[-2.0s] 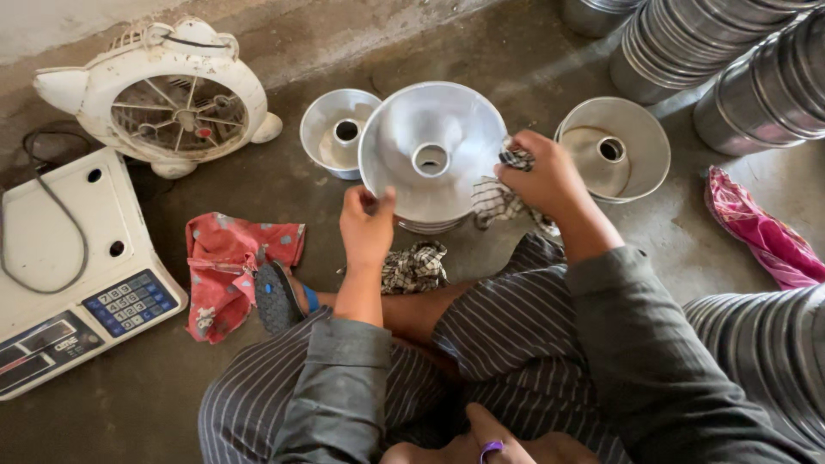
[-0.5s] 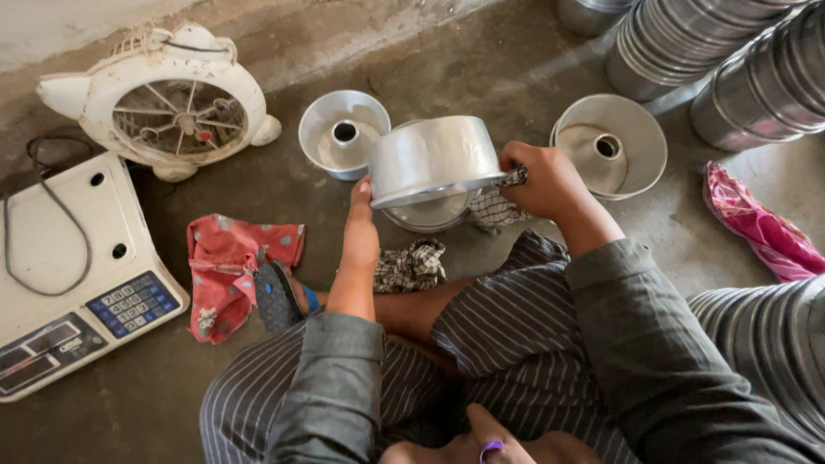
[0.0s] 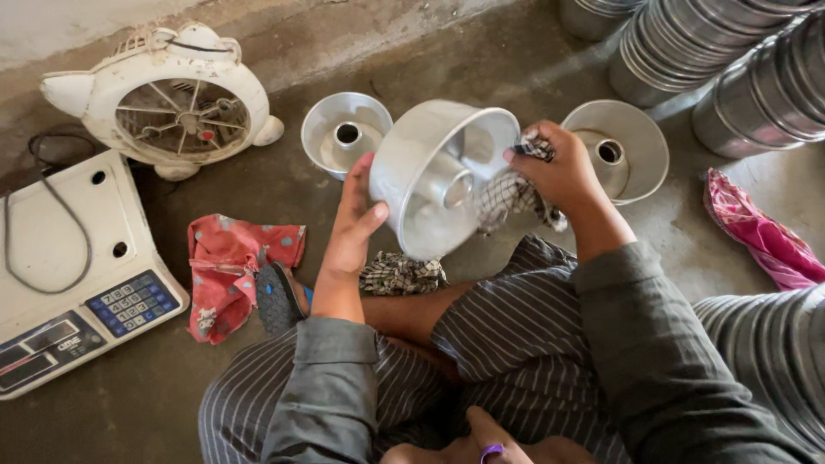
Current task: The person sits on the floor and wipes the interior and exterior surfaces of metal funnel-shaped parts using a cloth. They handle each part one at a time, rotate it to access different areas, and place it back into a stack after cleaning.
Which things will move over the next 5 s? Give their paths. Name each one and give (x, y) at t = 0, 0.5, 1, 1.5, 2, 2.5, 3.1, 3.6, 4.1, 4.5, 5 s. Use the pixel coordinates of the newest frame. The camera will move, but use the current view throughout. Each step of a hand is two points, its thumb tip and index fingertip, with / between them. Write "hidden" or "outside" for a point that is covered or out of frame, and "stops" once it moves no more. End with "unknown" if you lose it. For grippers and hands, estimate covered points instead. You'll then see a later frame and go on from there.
aluminium tube cake pan: (442, 178) (393, 172) (393, 191) (394, 164) (420, 165) (419, 168) (399, 195) (397, 188) (402, 168) (400, 161) (389, 189)
black-and-white checked cloth: (513, 191) (437, 168) (394, 240) (407, 250) (429, 245) (427, 242) (398, 214) (414, 218) (417, 239) (418, 240) (422, 166)
left hand: (375, 205)/(376, 170) (355, 202)/(371, 178) (346, 211)/(359, 197) (368, 207)/(373, 183) (389, 215)/(396, 203) (378, 204)/(397, 191) (339, 195)/(368, 185) (344, 199)/(372, 188) (381, 214)/(390, 203) (381, 215)/(391, 196) (317, 194)/(350, 171)
right hand: (502, 162)/(515, 153) (458, 170)/(472, 146) (379, 281)/(373, 220) (404, 229)/(397, 214) (428, 219)/(419, 193) (424, 215)/(417, 200) (400, 273)/(380, 232) (404, 256)/(390, 218) (409, 217)/(405, 189) (419, 207)/(408, 182) (424, 218)/(419, 190)

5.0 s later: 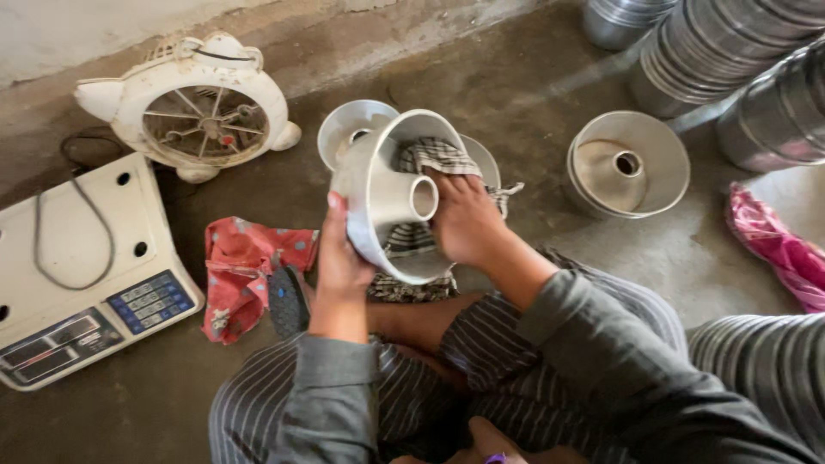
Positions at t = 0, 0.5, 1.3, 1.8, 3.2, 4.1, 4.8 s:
aluminium tube cake pan: (402, 196) (389, 190) (390, 188) (391, 195) (416, 200) (419, 195) (402, 187)
black-and-white checked cloth: (436, 174) (483, 165) (487, 233) (408, 309) (467, 193) (495, 183) (440, 222)
left hand: (331, 200)/(365, 178) (325, 202)/(361, 179) (315, 212)/(349, 180) (353, 221)/(368, 210) (330, 210)/(371, 208) (330, 205)/(368, 189) (383, 224)/(394, 247)
right hand: (436, 225)/(432, 197) (471, 218)/(453, 179) (483, 230)/(457, 206) (422, 259)/(395, 252) (442, 232)/(427, 215) (495, 142)/(476, 149) (423, 275)/(408, 239)

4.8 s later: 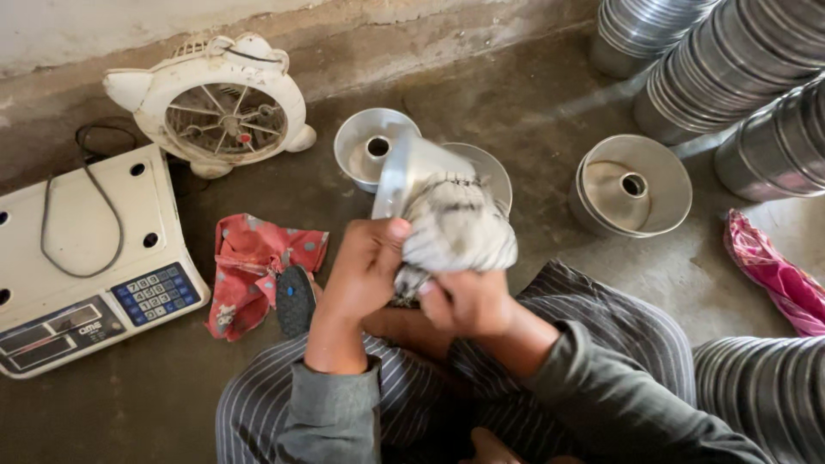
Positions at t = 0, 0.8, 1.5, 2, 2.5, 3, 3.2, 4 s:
aluminium tube cake pan: (419, 193) (597, 123) outside hidden hidden hidden hidden hidden
black-and-white checked cloth: (454, 229) (646, 224) outside (749, 333) (623, 280) (537, 244) (510, 250) (513, 243)
aluminium tube cake pan: (477, 180) (477, 180) (487, 202) (472, 202) (474, 203) (466, 197) (460, 201) (469, 185)
left hand: (400, 228)/(406, 252) (400, 212)/(393, 198) (402, 223)/(383, 192) (402, 221)/(389, 198) (405, 217)/(391, 205) (408, 223)/(395, 216) stops
right hand: (434, 281)/(422, 245) (621, 215)/(657, 183) outside unknown

